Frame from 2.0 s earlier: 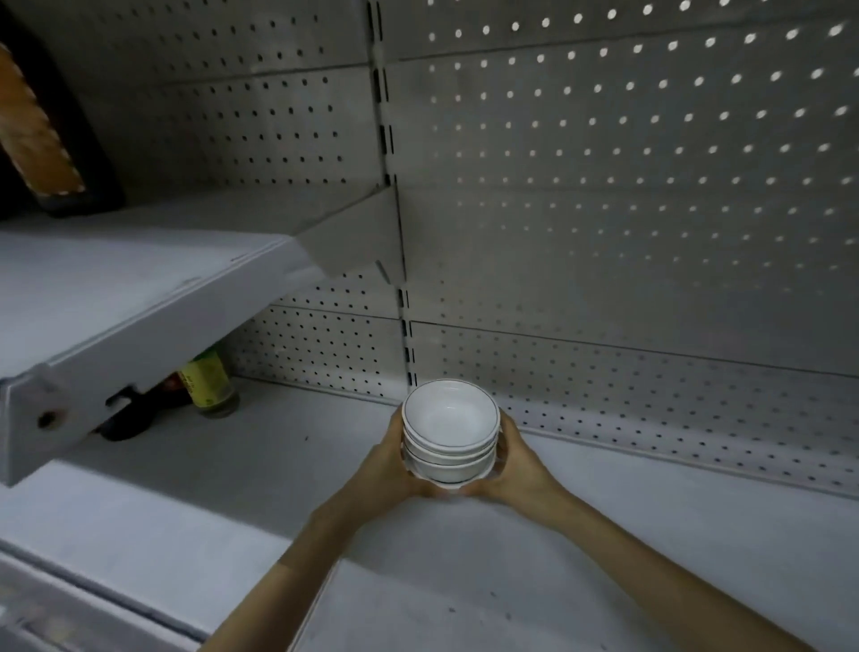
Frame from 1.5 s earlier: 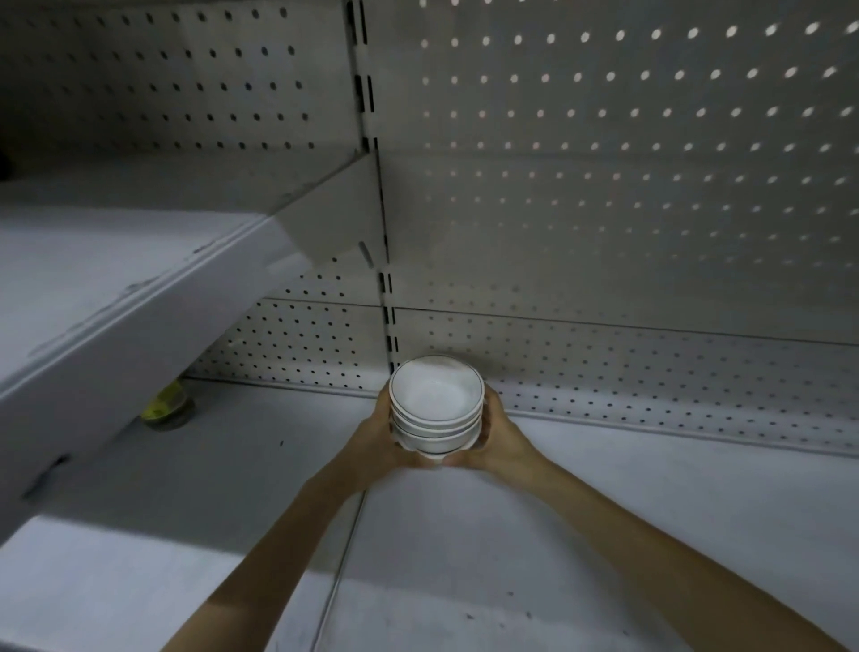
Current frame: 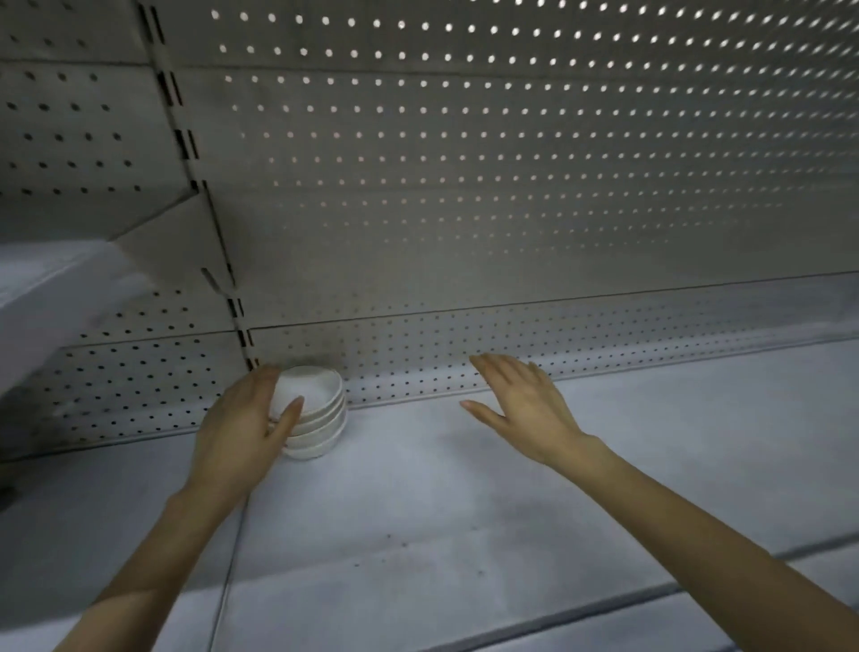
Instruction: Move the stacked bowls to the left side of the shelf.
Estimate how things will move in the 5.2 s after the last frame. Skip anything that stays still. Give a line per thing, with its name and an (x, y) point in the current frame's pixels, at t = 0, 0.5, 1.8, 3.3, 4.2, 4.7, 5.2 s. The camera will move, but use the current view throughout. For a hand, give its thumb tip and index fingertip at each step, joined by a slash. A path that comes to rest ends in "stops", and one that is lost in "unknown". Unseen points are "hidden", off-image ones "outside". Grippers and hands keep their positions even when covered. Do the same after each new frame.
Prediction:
left hand: (300, 398)/(275, 376) (594, 428)/(542, 384) outside outside outside outside outside
right hand: (463, 397)/(472, 352) outside outside outside outside outside outside

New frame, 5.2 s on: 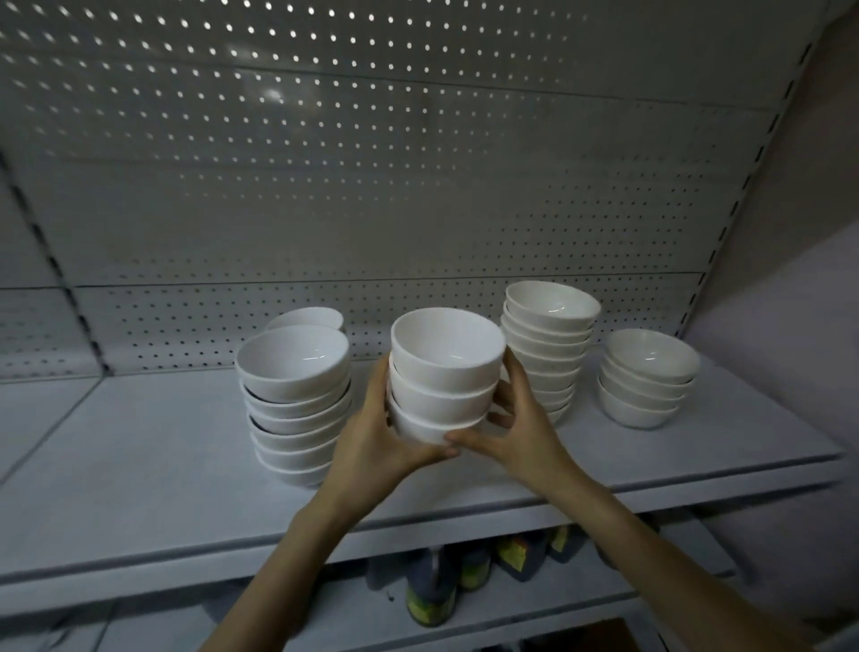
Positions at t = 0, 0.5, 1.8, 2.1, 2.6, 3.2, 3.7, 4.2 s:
stack of three deep white bowls: (444, 374) (226, 378) outside outside outside outside outside outside
left hand: (463, 449)/(403, 340) (247, 496)/(142, 329) outside outside unknown
right hand: (442, 439)/(491, 334) (205, 471)/(308, 308) outside outside unknown

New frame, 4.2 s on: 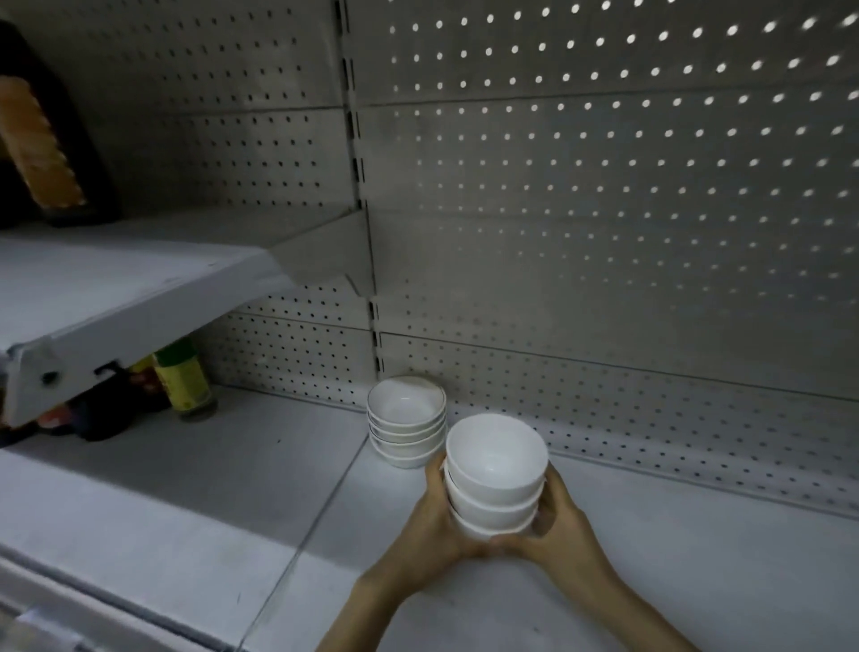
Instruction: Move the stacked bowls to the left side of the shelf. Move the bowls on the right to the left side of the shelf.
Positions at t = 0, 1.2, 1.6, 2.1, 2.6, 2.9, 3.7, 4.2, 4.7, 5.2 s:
stack of three deep white bowls: (494, 475) (485, 429) (486, 421) (486, 423) (486, 423) hidden hidden hidden hidden hidden
left hand: (519, 540)/(464, 438) (474, 471)/(441, 425) (469, 457)/(449, 413) (486, 475)/(461, 420) outside/(801, 536) outside unknown
right hand: (488, 548)/(520, 452) (478, 454)/(513, 404) (476, 440)/(516, 397) (571, 485)/(598, 428) outside unknown

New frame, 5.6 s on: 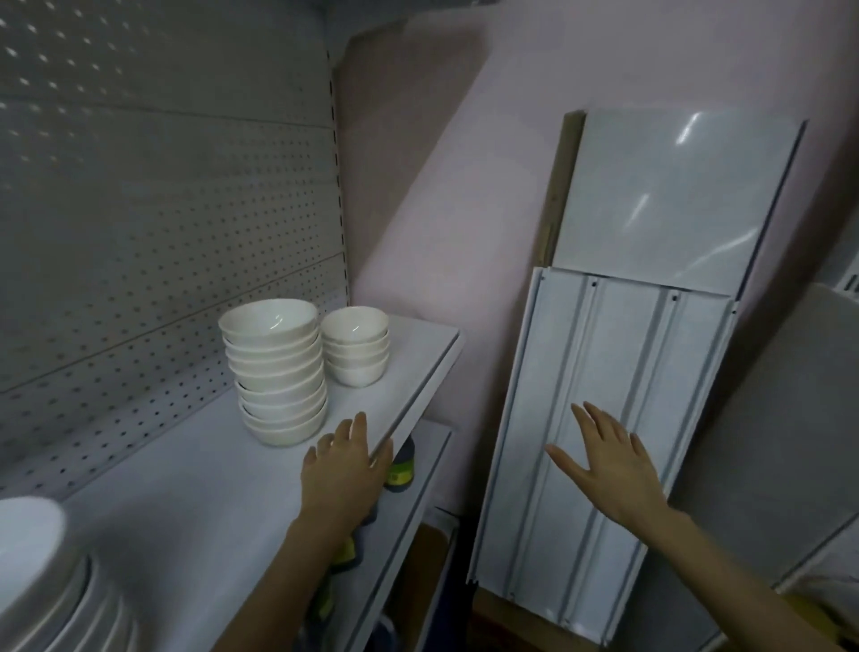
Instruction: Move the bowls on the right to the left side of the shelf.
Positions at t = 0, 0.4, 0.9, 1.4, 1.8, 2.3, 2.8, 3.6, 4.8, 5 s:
stack of four cream bowls: (356, 345) (356, 345) (364, 334) (362, 336) (361, 338) (376, 334) (413, 282) (233, 346) hidden hidden
left hand: (391, 449)/(362, 448) (397, 385)/(356, 359) (386, 357)/(342, 333) (384, 360)/(334, 335) (384, 371)/(327, 337) (402, 362)/(352, 326) (432, 321)/(378, 271) (302, 417)/(114, 307) unknown
right hand: (552, 444)/(577, 400) (468, 372)/(478, 341) (384, 336)/(382, 308) (376, 326)/(365, 309) (384, 343)/(366, 325) (399, 362)/(380, 320) (437, 308)/(418, 265) (321, 383)/(246, 270) unknown

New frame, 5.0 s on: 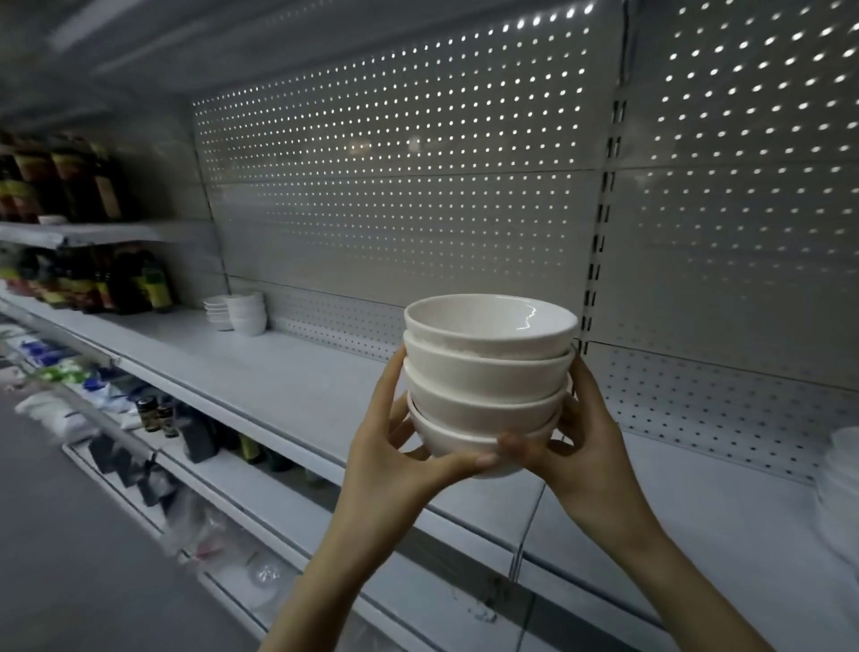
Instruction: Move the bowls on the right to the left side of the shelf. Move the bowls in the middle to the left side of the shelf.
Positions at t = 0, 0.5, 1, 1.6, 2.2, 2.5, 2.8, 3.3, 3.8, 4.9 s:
stack of four cream bowls: (487, 382) (395, 323) (339, 315) (235, 313) (233, 324) (254, 334) (264, 334) (276, 321) stops
left hand: (494, 472)/(417, 337) (383, 357)/(343, 285) (322, 337)/(292, 282) (190, 320)/(178, 273) (198, 329)/(198, 290) (222, 338)/(226, 307) (237, 331)/(238, 307) (240, 312)/(244, 302) (237, 304)/(247, 301) (206, 302)/(223, 295)
right hand: (504, 453)/(553, 327) (381, 340)/(428, 278) (312, 319)/(354, 274) (178, 315)/(234, 279) (185, 322)/(228, 293) (206, 328)/(249, 306) (219, 326)/(261, 309) (228, 309)/(268, 300) (231, 293)/(269, 294) (214, 319)/(249, 298)

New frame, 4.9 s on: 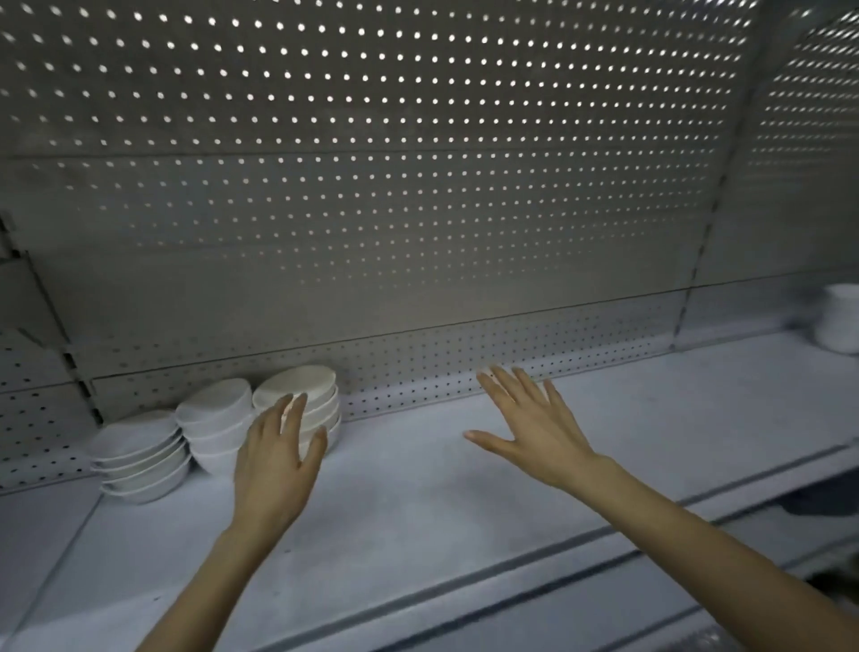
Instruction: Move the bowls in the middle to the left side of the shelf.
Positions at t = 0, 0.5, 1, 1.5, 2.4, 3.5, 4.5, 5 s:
left hand: (321, 424)/(301, 398) (604, 429)/(555, 391) (811, 354)/(769, 326) outside outside outside outside outside
right hand: (469, 429)/(479, 365) outside outside outside outside outside outside outside

